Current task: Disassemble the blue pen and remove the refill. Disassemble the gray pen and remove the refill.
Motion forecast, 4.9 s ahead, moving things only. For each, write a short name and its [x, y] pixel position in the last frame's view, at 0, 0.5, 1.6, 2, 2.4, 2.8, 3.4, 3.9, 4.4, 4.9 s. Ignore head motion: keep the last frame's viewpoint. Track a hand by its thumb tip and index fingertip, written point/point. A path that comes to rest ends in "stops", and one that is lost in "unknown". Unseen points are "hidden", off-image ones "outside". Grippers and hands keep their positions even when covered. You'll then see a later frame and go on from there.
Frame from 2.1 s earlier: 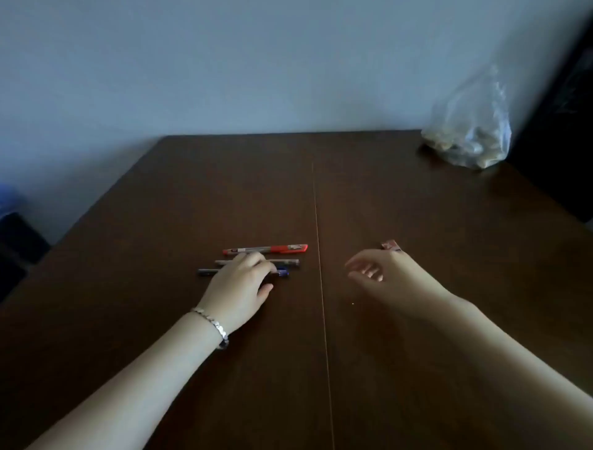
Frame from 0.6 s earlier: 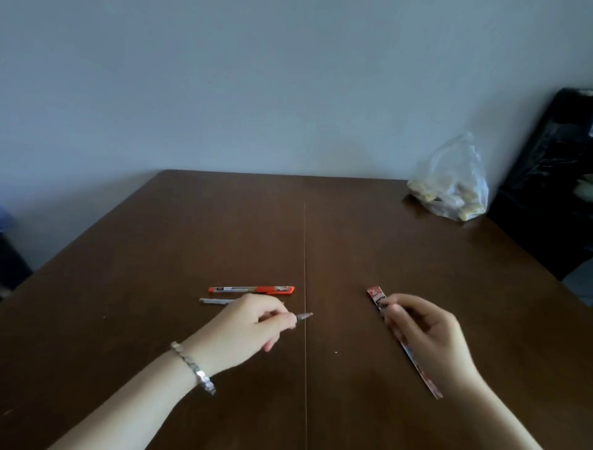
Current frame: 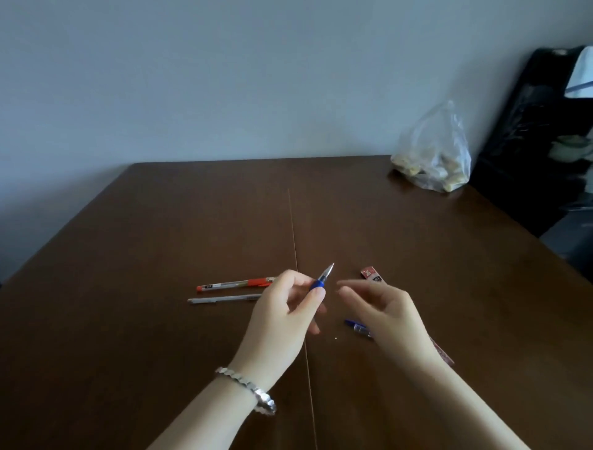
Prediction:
blue pen: [298, 310] [321, 320] [329, 307] [328, 315] [331, 321] [324, 326] [265, 349] stops
gray pen: [232, 298] [232, 298] [232, 298] [232, 298] [232, 298] [232, 298] [232, 298] [234, 300] [258, 289] [252, 320]
gray pen cap: [265, 299] [265, 299] [265, 299] [265, 299] [265, 299] [265, 299] [265, 299] [267, 298] [290, 277] [393, 276]
dark metal pen tip cone: [329, 269] [353, 289] [361, 270] [359, 275] [365, 279] [363, 283] [392, 339] stops
left hand: [323, 287]/[323, 285] [344, 302]/[340, 313] [349, 287]/[351, 287] [346, 291]/[349, 295] [350, 295]/[354, 297] [345, 299]/[346, 302] [289, 323]/[290, 316] [278, 302]/[279, 291] [273, 289]/[272, 282] [282, 312]/[283, 296]
right hand: [338, 290]/[332, 286] [343, 289]/[327, 299] [350, 273]/[339, 249] [348, 277]/[342, 257] [354, 279]/[352, 251] [349, 283]/[351, 262] [391, 337]/[380, 330] [390, 326]/[378, 306] [342, 302]/[340, 287] [393, 274]/[389, 274]

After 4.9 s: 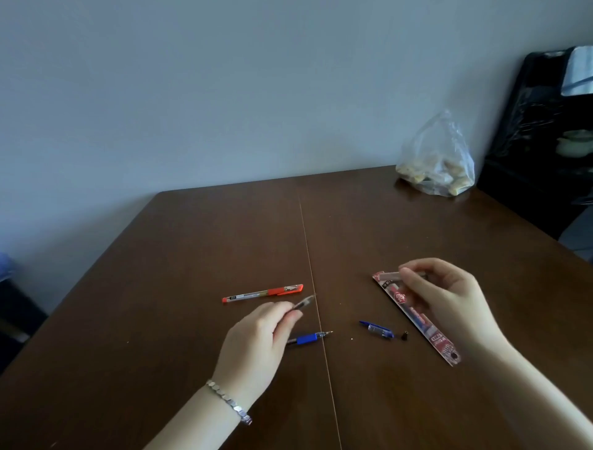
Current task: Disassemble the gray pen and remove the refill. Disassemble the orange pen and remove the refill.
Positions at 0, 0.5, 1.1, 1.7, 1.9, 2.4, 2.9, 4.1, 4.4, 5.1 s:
gray pen: [273, 321] [288, 342] [322, 337] [345, 333] [330, 323] [334, 311] [332, 321] [324, 330] [315, 332] [272, 317]
gray pen cap: [396, 275] [388, 318] hidden hidden hidden hidden hidden hidden [389, 321] [389, 321]
clear pen tip cone: [310, 298] [325, 309] hidden hidden hidden [364, 265] [354, 273] [359, 296] [370, 280] [376, 305]
left hand: [299, 312]/[300, 299] [305, 327]/[307, 313] [340, 318]/[347, 314] [360, 314]/[370, 335] [351, 309]/[359, 303] [351, 291]/[362, 313] [342, 295]/[354, 319] [341, 310]/[348, 330] [329, 316]/[339, 319] [287, 308]/[294, 303]
right hand: [397, 273]/[393, 273] [392, 311]/[390, 307] [349, 287]/[336, 305] [376, 282]/[354, 293] [360, 284]/[342, 294] [354, 266]/[346, 270] [355, 269]/[338, 272] [353, 301]/[352, 279] [368, 287]/[369, 272] [383, 303]/[370, 295]

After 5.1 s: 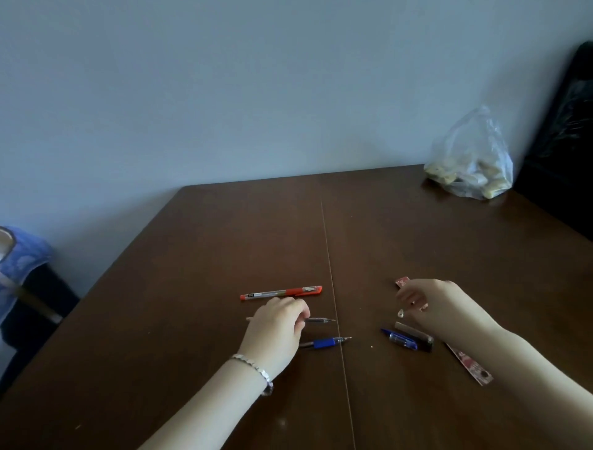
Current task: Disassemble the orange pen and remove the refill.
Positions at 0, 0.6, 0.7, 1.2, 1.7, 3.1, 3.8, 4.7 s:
orange pen: [281, 293] [280, 294] [290, 282] [288, 326] [308, 314] [361, 351] [345, 342] [321, 351]
orange pen cap: [308, 290] [305, 285] [316, 274] [437, 277] [364, 306] hidden hidden [365, 312]
silver pen tip cone: hidden hidden hidden [324, 289] [350, 294] hidden [378, 303] [369, 324]
left hand: [305, 311]/[313, 305] [292, 283]/[286, 281] [300, 276]/[295, 274] [312, 303]/[322, 312] [336, 300]/[339, 288] [379, 307]/[392, 342] [366, 315]/[377, 328] [351, 329]/[363, 346]
right hand: [406, 312]/[393, 302] [396, 330]/[386, 325] [384, 317]/[377, 306] [428, 271]/[420, 277] [353, 298]/[354, 298] [392, 291]/[370, 269] [379, 296]/[363, 300] [360, 333]/[353, 317]

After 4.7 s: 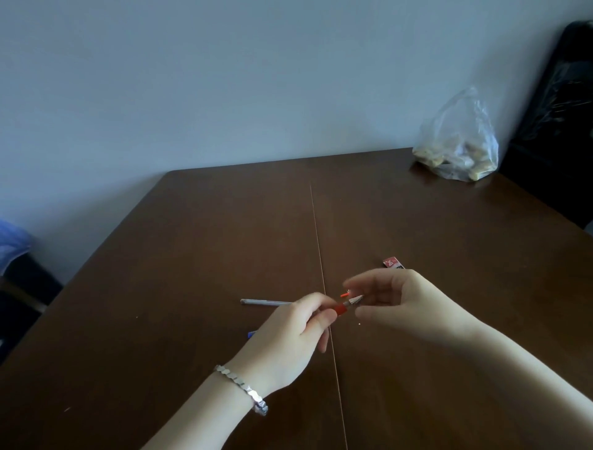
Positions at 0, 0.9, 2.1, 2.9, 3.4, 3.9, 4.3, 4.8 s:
gray pen: [278, 303] [278, 303] [278, 303] [278, 303] [284, 308] [254, 302] [260, 304] [265, 318]
orange pen: [308, 326] [280, 331] [255, 318] [274, 286] stops
silver pen tip cone: [356, 300] [365, 288] [357, 301] stops
yellowish refill: hidden [330, 303] [349, 253] [336, 272] stops
white and black refill: hidden hidden hidden hidden [326, 305] [366, 243] [340, 264] [341, 267]
left hand: [338, 305]/[349, 321] [308, 307]/[316, 308] [283, 305]/[287, 293] [290, 298]/[294, 291] [302, 318]/[309, 305] [265, 295]/[269, 293] [275, 296]/[278, 291] [314, 321]/[311, 305]
right hand: [347, 309]/[340, 294] [361, 283]/[356, 285] [371, 253]/[366, 250] [372, 293]/[361, 289] [336, 303]/[327, 295] [398, 251]/[391, 246] [367, 272]/[361, 267] [348, 303]/[337, 293]

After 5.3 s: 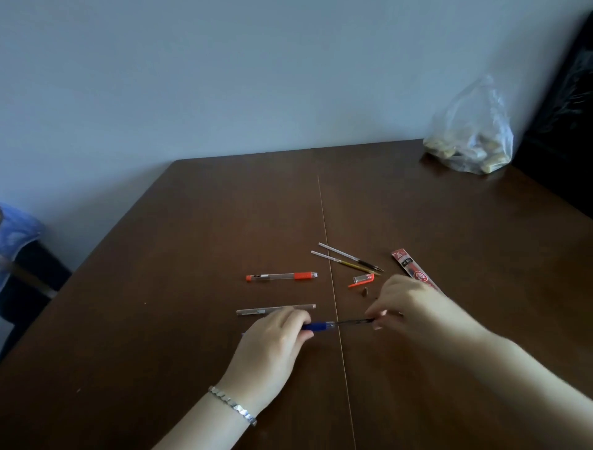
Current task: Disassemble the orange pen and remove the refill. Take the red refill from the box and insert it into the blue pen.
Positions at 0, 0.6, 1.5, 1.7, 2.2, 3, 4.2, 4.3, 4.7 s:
blue pen: [290, 330] [277, 320] [281, 317] stops
dark ink refill: [350, 322] [354, 256] stops
red refill packet: [432, 289] [427, 287] [419, 285] [366, 326] [350, 326] [340, 303] [302, 346] [303, 348] [304, 353]
left hand: [311, 341]/[312, 327] [301, 315]/[301, 306] [316, 319]/[315, 274] [343, 311]/[366, 283] [353, 336]/[343, 368] [296, 274]/[292, 270] [354, 318]/[361, 298] [355, 322]/[364, 306] [362, 328]/[372, 321]
right hand: [372, 319]/[360, 315] [385, 256]/[380, 254] [403, 281]/[406, 265] [352, 327]/[350, 307] [383, 300]/[377, 294] [387, 325]/[385, 316] [365, 314]/[359, 314] [364, 318]/[360, 319] [367, 335]/[367, 338]

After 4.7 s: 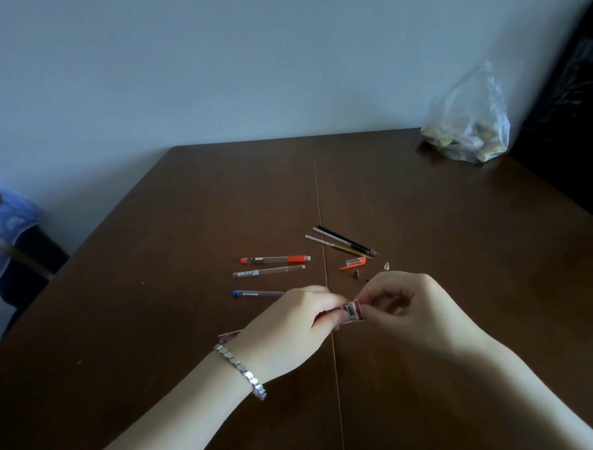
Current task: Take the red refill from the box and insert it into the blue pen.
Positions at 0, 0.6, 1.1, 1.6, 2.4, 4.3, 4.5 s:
blue pen: [271, 294] [271, 294] [271, 294] [287, 292] [297, 293] [288, 301] [290, 313]
red refill packet: [292, 325] [296, 331] [300, 348] stops
red refill: hidden [373, 291] [452, 267] [417, 290] [405, 287] [401, 278] [391, 289]
left hand: [349, 303]/[359, 298] [346, 309]/[353, 311] [350, 329]/[351, 305] [314, 298]/[315, 280] [330, 293]/[333, 274] [318, 318]/[327, 297] [342, 309]/[345, 297]
right hand: [354, 310]/[353, 312] [397, 286]/[392, 284] [468, 239]/[458, 246] [390, 287]/[373, 273] [376, 283]/[358, 274] [373, 298]/[359, 292] [353, 303]/[341, 286]

